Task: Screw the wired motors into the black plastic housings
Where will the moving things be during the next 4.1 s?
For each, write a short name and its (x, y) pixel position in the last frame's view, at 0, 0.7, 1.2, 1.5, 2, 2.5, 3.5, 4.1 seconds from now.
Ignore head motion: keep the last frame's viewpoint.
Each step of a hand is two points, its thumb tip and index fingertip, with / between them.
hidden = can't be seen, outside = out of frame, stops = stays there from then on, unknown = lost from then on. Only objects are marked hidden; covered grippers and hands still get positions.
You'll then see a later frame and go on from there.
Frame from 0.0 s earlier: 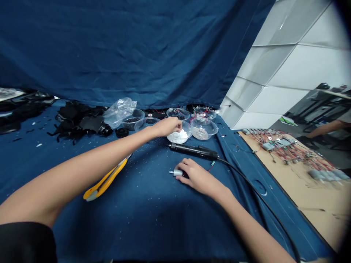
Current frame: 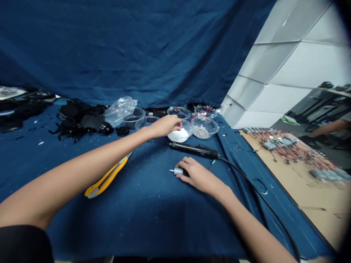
yellow utility knife: (108, 178) (108, 178) (108, 178) (108, 178) (108, 178) (114, 171) (113, 173) (132, 191)
left hand: (178, 129)/(179, 130) (121, 170)/(119, 158) (121, 174)/(121, 164) (141, 170)/(144, 166) (156, 172)/(159, 167) (116, 178)/(114, 166) (111, 182)/(111, 167) (133, 198)/(138, 186)
right hand: (178, 176)/(176, 171) (159, 174)/(152, 174) (157, 168)/(160, 167) (175, 169)/(177, 181) (175, 164)/(178, 184) (171, 171)/(178, 183) (158, 173)/(158, 172) (157, 171)/(158, 174)

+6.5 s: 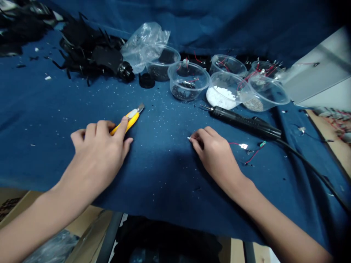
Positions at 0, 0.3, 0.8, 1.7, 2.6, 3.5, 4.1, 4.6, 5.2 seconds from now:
small silver wired motor: hidden hidden (216, 145) (226, 138) (208, 139) (251, 127) (227, 128) (225, 131) (224, 134)
round black plastic housing: (147, 80) (147, 80) (147, 80) (147, 80) (147, 80) (140, 58) (218, 113) (206, 129) (201, 132)
yellow utility knife: (126, 123) (115, 131) stops
tiny white plastic gear: (189, 138) (190, 137) (196, 139) (218, 138) (199, 137) (249, 115) hidden hidden hidden
left hand: (129, 136)/(128, 115) (180, 135)/(184, 128) (196, 139)/(195, 139) (210, 140)/(210, 131) (198, 138)/(197, 136) (153, 61)/(133, 38) (215, 107)/(216, 112) (215, 116)/(217, 123) (207, 113)/(214, 130)
right hand: (194, 139)/(193, 143) (208, 139)/(212, 152) (210, 136)/(211, 155) (230, 133)/(212, 151) (210, 146)/(210, 132) (249, 135)/(240, 128) (225, 132)/(218, 124) (226, 140)/(222, 119) (225, 142)/(224, 131)

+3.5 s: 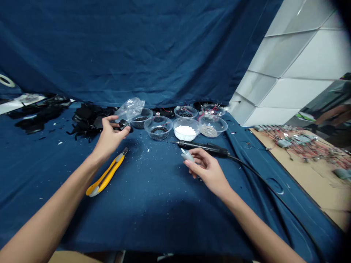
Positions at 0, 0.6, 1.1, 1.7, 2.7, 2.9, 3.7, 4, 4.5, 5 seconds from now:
small silver wired motor: (188, 156) (181, 158) (179, 160) (178, 163) (176, 164) (175, 164) (175, 178) (182, 160) stops
round black plastic housing: (125, 126) (174, 149) (170, 160) (169, 163) (169, 165) (169, 166) (172, 170) (178, 153) (177, 154) (176, 151)
left hand: (132, 127)/(120, 117) (169, 147)/(173, 149) (171, 152)/(177, 155) (168, 150)/(177, 160) (167, 152)/(173, 172) (168, 152)/(173, 173) (171, 151)/(181, 163) (180, 165)/(178, 152) (180, 165)/(177, 154) (175, 164)/(176, 155)
right hand: (184, 162)/(186, 157) (178, 162)/(177, 156) (181, 166)/(176, 153) (180, 168)/(178, 161) (174, 168)/(177, 161) (174, 170)/(175, 163) (179, 179)/(172, 162) (185, 164)/(185, 150) (182, 167)/(184, 152) (182, 166)/(179, 160)

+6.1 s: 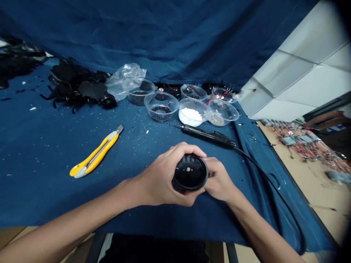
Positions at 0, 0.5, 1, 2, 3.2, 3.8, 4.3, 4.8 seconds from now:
small silver wired motor: hidden hidden hidden hidden (183, 150) (183, 150) (182, 147) (172, 146)
round black plastic housing: (190, 172) (190, 175) (193, 175) (195, 172) (179, 142) (180, 143) (176, 153) (171, 151)
left hand: (199, 190)/(205, 158) (199, 194)/(208, 162) (200, 194)/(207, 159) (200, 190)/(207, 156) (187, 152)/(183, 139) (186, 154)/(182, 142) (184, 144)/(179, 145) (167, 105)/(167, 106)
right hand: (185, 179)/(199, 184) (185, 185)/(194, 186) (187, 177)/(197, 185) (191, 173)/(201, 186) (187, 156)/(189, 138) (188, 154)/(189, 140) (183, 160)/(184, 151) (206, 138)/(199, 149)

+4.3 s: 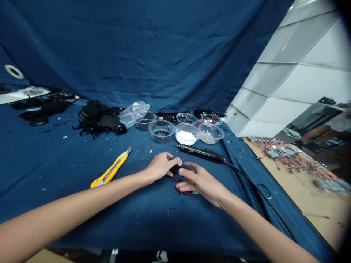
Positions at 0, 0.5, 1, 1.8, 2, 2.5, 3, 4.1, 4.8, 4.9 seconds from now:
small silver wired motor: (179, 162) (171, 161) (171, 161) (171, 161) hidden hidden hidden hidden hidden hidden
round black plastic housing: (175, 168) (171, 166) (171, 166) (171, 166) (171, 166) (171, 166) (171, 166) (181, 162) (189, 174) (189, 174)
black corded electric screwdriver: (201, 153) (201, 153) (201, 153) (228, 153) (218, 156) (213, 159) (212, 159) (237, 161) (259, 165) (262, 165)
left hand: (181, 158)/(177, 160) (166, 130)/(167, 130) (167, 136)/(167, 137) (175, 152)/(173, 154) (178, 158)/(175, 160) (178, 161)/(175, 165) (177, 161)/(178, 158) (179, 153)/(183, 155) (188, 168)/(191, 166) (188, 167)/(191, 166)
right hand: (179, 170)/(182, 165) (198, 154)/(195, 164) (202, 146)/(195, 157) (236, 145)/(232, 147) (223, 150)/(220, 152) (217, 151)/(216, 154) (217, 152)/(215, 154) (240, 152)/(239, 154) (266, 160)/(251, 157) (265, 161)/(251, 157)

